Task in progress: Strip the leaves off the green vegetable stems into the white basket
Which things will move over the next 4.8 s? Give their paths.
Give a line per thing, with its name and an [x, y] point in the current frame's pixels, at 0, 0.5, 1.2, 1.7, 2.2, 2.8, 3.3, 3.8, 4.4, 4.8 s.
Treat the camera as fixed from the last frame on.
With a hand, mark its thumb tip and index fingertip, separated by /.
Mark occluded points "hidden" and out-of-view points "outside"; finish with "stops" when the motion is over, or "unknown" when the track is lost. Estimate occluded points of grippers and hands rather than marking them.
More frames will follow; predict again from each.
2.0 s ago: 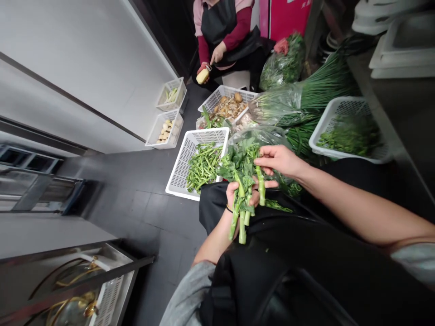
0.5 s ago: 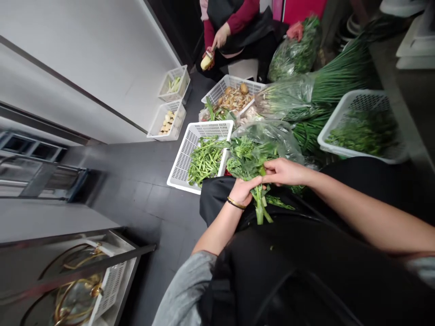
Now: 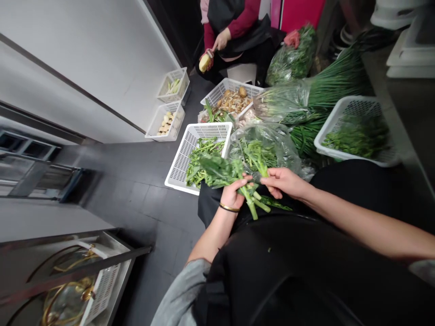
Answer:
bunch of leafy green stems: [237, 178] [242, 170] [235, 170] [240, 169] [240, 171] [230, 172] [234, 173] [242, 169] [183, 148] [232, 167]
left hand: [249, 180]/[248, 178] [254, 173]/[251, 170] [245, 170]/[246, 174] [250, 171]/[249, 172] [248, 167]/[249, 173] [240, 169]/[237, 170] [242, 169]/[244, 173] [252, 171]/[255, 176] [200, 149]/[197, 151] [241, 161]/[240, 160]
right hand: [259, 182]/[267, 186] [251, 164]/[262, 169] [250, 181]/[247, 178] [251, 163]/[260, 167] [259, 205]/[261, 204] [263, 166]/[266, 170] [259, 160]/[257, 163] [253, 169]/[252, 168] [296, 151]/[298, 142] [254, 167]/[261, 172]

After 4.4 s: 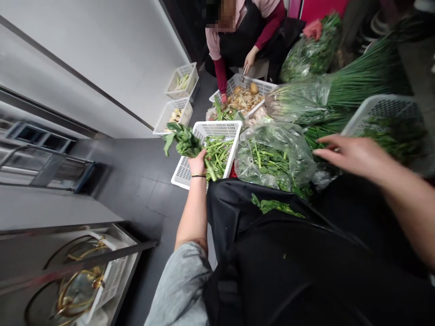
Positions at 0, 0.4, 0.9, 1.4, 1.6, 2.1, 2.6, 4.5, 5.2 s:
bunch of leafy green stems: [192, 148] [243, 170] [252, 172] [252, 173] [251, 176] [260, 175] [257, 174] hidden [245, 174]
left hand: [209, 149]/[205, 151] [253, 164]/[251, 163] [264, 174]/[260, 173] [266, 176]/[259, 174] [265, 176]/[258, 173] [269, 182]/[261, 180] [266, 179]/[269, 178] unknown
right hand: [315, 156]/[317, 145] [268, 172]/[274, 177] [264, 173]/[271, 176] [266, 162]/[271, 171] [273, 156]/[273, 162] [273, 152]/[276, 160] [272, 152]/[276, 161] [310, 155]/[309, 144] [272, 173]/[273, 171]

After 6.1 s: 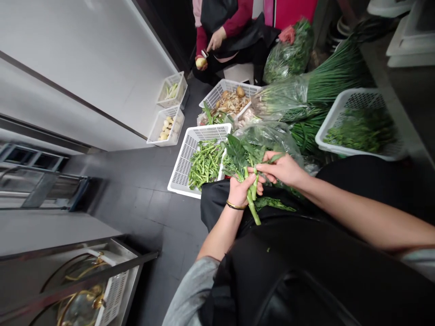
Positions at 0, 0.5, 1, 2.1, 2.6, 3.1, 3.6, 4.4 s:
bunch of leafy green stems: [245, 174] [179, 142] [244, 168] [246, 171] [250, 170] [252, 172] [185, 148] [254, 168]
left hand: [255, 175]/[255, 171] [197, 146]/[195, 147] [251, 167]/[255, 166] [250, 167]/[253, 170] [253, 168]/[254, 171] [254, 170]/[259, 175] [202, 152]/[199, 154] [255, 165]/[264, 172]

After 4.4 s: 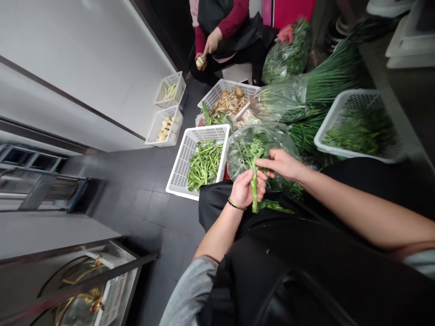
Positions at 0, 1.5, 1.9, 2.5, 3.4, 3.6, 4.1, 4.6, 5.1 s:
bunch of leafy green stems: [254, 172] [252, 171] [247, 174] [251, 176] [254, 184] [252, 183] [255, 170] [199, 159] hidden
left hand: [254, 169]/[264, 176] [254, 173]/[255, 168] [244, 167]/[253, 167] [252, 168]/[250, 166] [259, 176]/[251, 163] [255, 172]/[252, 163] [256, 164]/[253, 154] [202, 152]/[198, 149] [239, 156]/[240, 152]
right hand: [255, 161]/[264, 168] [253, 161]/[257, 163] [282, 190]/[294, 186] [258, 173]/[262, 178] [254, 165]/[259, 167] [257, 179]/[256, 180] [262, 150]/[266, 153] [334, 119]/[352, 123] [245, 159]/[250, 159]

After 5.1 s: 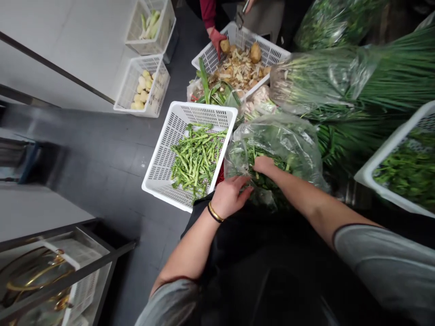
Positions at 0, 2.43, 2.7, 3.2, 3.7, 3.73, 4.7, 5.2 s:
single leafy green stem: hidden [268, 231] [289, 248] [302, 243] [183, 174] [183, 174] hidden hidden
left hand: [260, 193]/[261, 183] [276, 243]/[277, 228] [292, 262]/[296, 252] [298, 262]/[296, 253] [196, 170]/[185, 160] [205, 170]/[196, 157] [234, 136]/[236, 134] [245, 143]/[246, 139]

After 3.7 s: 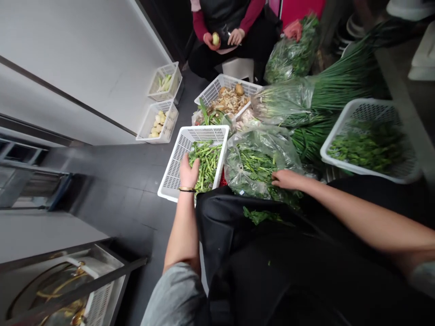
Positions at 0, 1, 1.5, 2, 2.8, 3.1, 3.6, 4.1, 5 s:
bunch of thick leafy green stalks: hidden hidden [253, 149] [260, 157] [238, 140] [240, 150] [239, 162] [242, 169] [231, 182]
clear plastic bag of greens: [262, 161] [258, 154] [254, 153] [259, 159] [267, 154] stops
left hand: [204, 157]/[198, 152] [224, 138]/[226, 137] [232, 141]/[233, 139] [261, 182]/[257, 153] [246, 145]/[245, 145] [240, 151]/[237, 151] [250, 167]/[250, 166] [247, 170]/[250, 171] [238, 185]/[236, 184]
right hand: [271, 183]/[271, 182] [253, 145]/[255, 141] [264, 150]/[266, 147] [276, 164]/[274, 163] unknown

